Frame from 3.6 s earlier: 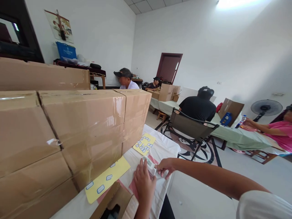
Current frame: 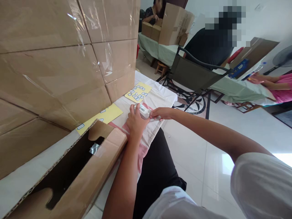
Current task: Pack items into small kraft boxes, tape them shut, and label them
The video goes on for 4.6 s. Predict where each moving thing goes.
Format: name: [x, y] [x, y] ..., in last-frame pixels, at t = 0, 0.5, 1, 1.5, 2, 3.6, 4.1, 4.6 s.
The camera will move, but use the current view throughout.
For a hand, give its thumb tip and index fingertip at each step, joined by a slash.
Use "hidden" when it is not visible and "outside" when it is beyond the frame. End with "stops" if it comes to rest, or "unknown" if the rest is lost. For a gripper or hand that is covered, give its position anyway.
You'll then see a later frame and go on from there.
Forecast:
left hand: [149, 116]/[139, 104] [144, 110]/[139, 104] [140, 105]/[138, 105] [139, 104]/[138, 105] [135, 104]/[137, 105] stops
right hand: [150, 118]/[151, 118] [151, 118]/[152, 118] [150, 117]/[151, 118] [150, 118]/[151, 118] [150, 117]/[151, 118] [142, 109]/[145, 100] [143, 103]/[149, 100] [143, 107]/[149, 101]

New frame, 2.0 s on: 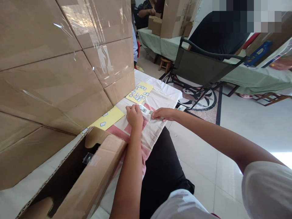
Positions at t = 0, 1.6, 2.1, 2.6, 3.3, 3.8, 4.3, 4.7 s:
strip of clear tape: hidden hidden hidden hidden hidden [152, 114] [154, 115] [160, 119]
left hand: [136, 105]/[138, 107] [137, 105]/[139, 108] [137, 105]/[140, 108] [137, 105]/[140, 108] [138, 105]/[139, 107] [150, 109]/[142, 102] [155, 117]/[146, 100] [155, 117]/[145, 100]
right hand: [152, 119]/[153, 119] [142, 110]/[145, 102] [143, 104]/[150, 101] [144, 108]/[150, 101] [147, 107]/[154, 99] [153, 111]/[160, 105] [155, 113]/[164, 108] [160, 118]/[168, 116]

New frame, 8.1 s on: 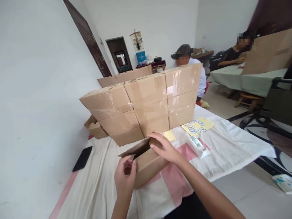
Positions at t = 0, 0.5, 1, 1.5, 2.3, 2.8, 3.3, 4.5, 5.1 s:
small kraft box: [146, 162] [141, 155] [142, 153] [144, 152] [143, 153] [144, 152] [143, 153] [141, 155] [138, 156]
strip of clear tape: [132, 159] [126, 159] [131, 154] [132, 154] [139, 148] [140, 148] [138, 147] stops
left hand: [133, 162]/[130, 159] [127, 157]/[121, 158] [132, 158]/[123, 150] [133, 157]/[126, 145] [141, 149]/[139, 149] [140, 149]/[139, 149] [140, 148]/[132, 142] [137, 144]/[135, 145] [137, 145]/[133, 145]
right hand: [152, 146]/[148, 137] [151, 148]/[147, 147] [152, 147]/[147, 144] [152, 147]/[148, 141] [153, 145]/[150, 139] [152, 145]/[150, 139] [152, 144]/[150, 139] [185, 119]/[184, 121] [188, 126]/[188, 127]

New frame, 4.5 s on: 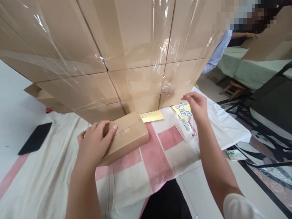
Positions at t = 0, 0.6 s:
right hand: [183, 98]/[180, 100] [180, 107]/[180, 108]

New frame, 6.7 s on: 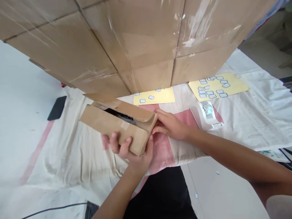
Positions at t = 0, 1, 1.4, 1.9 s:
small kraft box: [120, 125] [107, 126] [109, 124] [109, 124]
left hand: [151, 136]/[134, 138] [151, 137]/[138, 133] [149, 137]/[137, 133] [147, 138]/[136, 134]
right hand: [150, 131]/[154, 126] [103, 134]/[98, 119] [108, 129]/[107, 118] [111, 127]/[111, 114]

